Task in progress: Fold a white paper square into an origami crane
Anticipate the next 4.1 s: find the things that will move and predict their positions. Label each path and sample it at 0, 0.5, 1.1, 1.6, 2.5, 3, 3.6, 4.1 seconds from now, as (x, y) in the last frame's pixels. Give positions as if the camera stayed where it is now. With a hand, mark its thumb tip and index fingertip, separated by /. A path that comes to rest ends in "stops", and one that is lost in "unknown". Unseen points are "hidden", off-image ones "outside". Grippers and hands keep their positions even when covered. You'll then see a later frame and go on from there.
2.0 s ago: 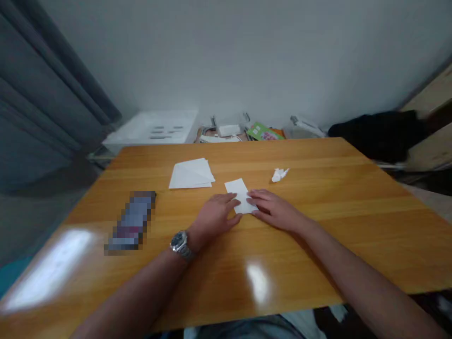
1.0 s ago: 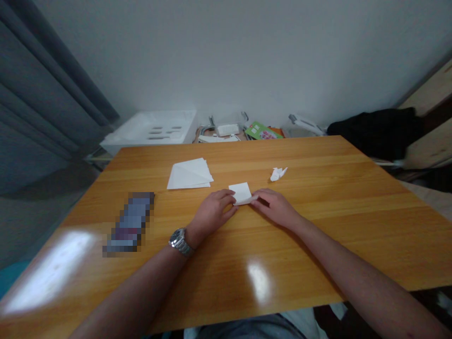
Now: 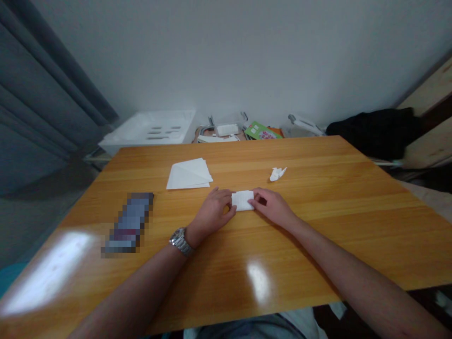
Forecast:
white paper being folded: (242, 200) (242, 200) (241, 202) (241, 204) (244, 202) (243, 202) (243, 202) (244, 209)
left hand: (235, 207)/(234, 208) (234, 203)/(233, 192) (234, 204)/(234, 194) (233, 200)/(234, 197) (235, 198)/(236, 193) (235, 195)/(234, 192) (235, 195)/(234, 192) (237, 199)/(234, 193)
right hand: (250, 201)/(251, 201) (249, 201)/(247, 198) (248, 201)/(245, 190) (248, 203)/(246, 194) (250, 198)/(249, 191) (250, 199)/(250, 191) (249, 199)/(250, 191) (249, 202)/(248, 197)

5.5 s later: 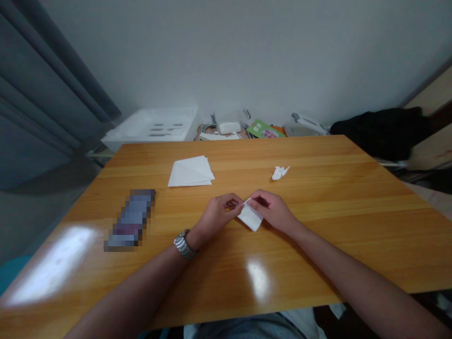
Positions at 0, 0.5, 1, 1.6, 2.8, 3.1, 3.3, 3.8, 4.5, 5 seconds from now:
white paper being folded: (251, 215) (255, 205) (257, 206) (256, 204) stops
left hand: (244, 206)/(243, 208) (246, 204)/(242, 201) (246, 206)/(244, 206) (245, 201)/(241, 198) (245, 199)/(241, 197) (244, 199)/(240, 198) (244, 198)/(239, 197) (243, 197)/(238, 197) (241, 194)/(237, 197) (241, 194)/(240, 198)
right hand: (249, 202)/(250, 206) (258, 192)/(258, 196) (257, 194)/(256, 198) (260, 192)/(259, 196) stops

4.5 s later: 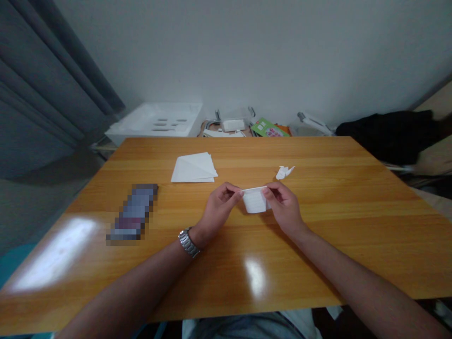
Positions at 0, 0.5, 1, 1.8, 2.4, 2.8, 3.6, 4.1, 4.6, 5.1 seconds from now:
white paper being folded: (256, 200) (256, 202) (243, 204) (242, 213) (246, 209) (247, 214) (252, 211) (253, 209) (256, 205) (255, 204)
left hand: (244, 192)/(240, 195) (244, 192)/(242, 196) (235, 187)/(234, 192) (242, 192)/(239, 198) (244, 195)/(241, 200) (248, 200)/(244, 205) (248, 199)/(243, 208) (245, 200)/(239, 213) (249, 212)/(251, 200) (252, 218)/(251, 201)
right hand: (264, 189)/(263, 192) (262, 189)/(263, 194) (254, 196)/(255, 200) (249, 202)/(248, 205) (253, 199)/(251, 203) (252, 200)/(251, 201) (257, 195)/(256, 199) (257, 194)/(257, 198) (259, 191)/(258, 194) (256, 204)/(248, 192)

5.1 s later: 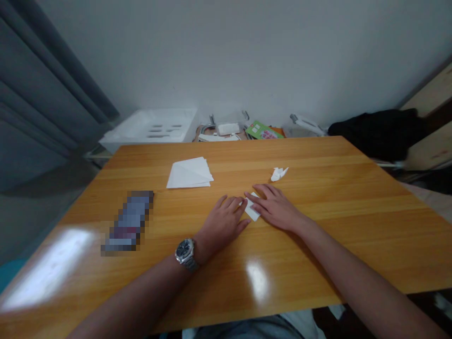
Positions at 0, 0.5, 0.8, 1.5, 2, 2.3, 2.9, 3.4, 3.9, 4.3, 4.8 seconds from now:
white paper being folded: (252, 207) (252, 207) (251, 207) (254, 208) (254, 208) (255, 209) (254, 206) (248, 201) (246, 202) stops
left hand: (250, 221)/(248, 204) (243, 213)/(245, 203) (241, 211)/(244, 204) (242, 231)/(246, 219) (244, 240)/(251, 222) (246, 241)/(251, 224) (246, 233)/(252, 221) (242, 214)/(245, 202) (238, 208)/(239, 198) (239, 209)/(242, 203) (239, 210)/(242, 198)
right hand: (254, 207)/(245, 195) (256, 205)/(249, 191) (258, 203)/(252, 189) (256, 200)/(251, 188) (255, 196)/(251, 188) (254, 194)/(253, 184) (262, 191)/(254, 185) (253, 203)/(247, 198) (251, 203)/(244, 194) (251, 202)/(246, 195) (256, 199)/(252, 201)

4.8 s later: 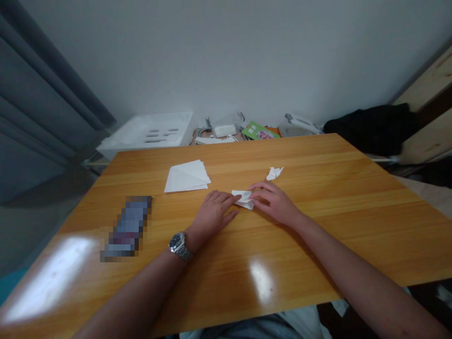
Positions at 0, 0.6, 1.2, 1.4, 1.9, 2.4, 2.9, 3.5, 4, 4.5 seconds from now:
left hand: (237, 211)/(241, 199) (236, 209)/(237, 199) (237, 215)/(242, 205) (238, 215)/(242, 206) (242, 225)/(247, 212) (244, 227)/(248, 216) (245, 225)/(251, 214) stops
right hand: (254, 200)/(250, 201) (257, 209)/(247, 206) (259, 208)/(247, 206) (259, 206)/(248, 206) (258, 203)/(252, 203) (252, 201)/(249, 196) (250, 200)/(251, 196) stops

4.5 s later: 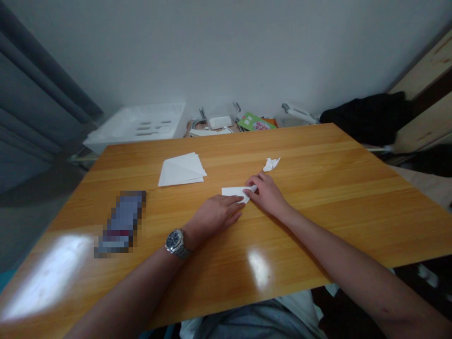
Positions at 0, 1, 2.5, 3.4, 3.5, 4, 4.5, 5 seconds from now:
left hand: (241, 214)/(246, 207) (237, 213)/(246, 207) (242, 219)/(243, 201) (241, 220)/(244, 202) (241, 219)/(244, 202) (237, 213)/(239, 199) stops
right hand: (246, 190)/(248, 188) (245, 189)/(247, 187) (249, 196)/(241, 185) (252, 192)/(245, 181) (253, 191)/(246, 180) (252, 195)/(242, 183) (248, 204)/(237, 193) (252, 184)/(245, 176)

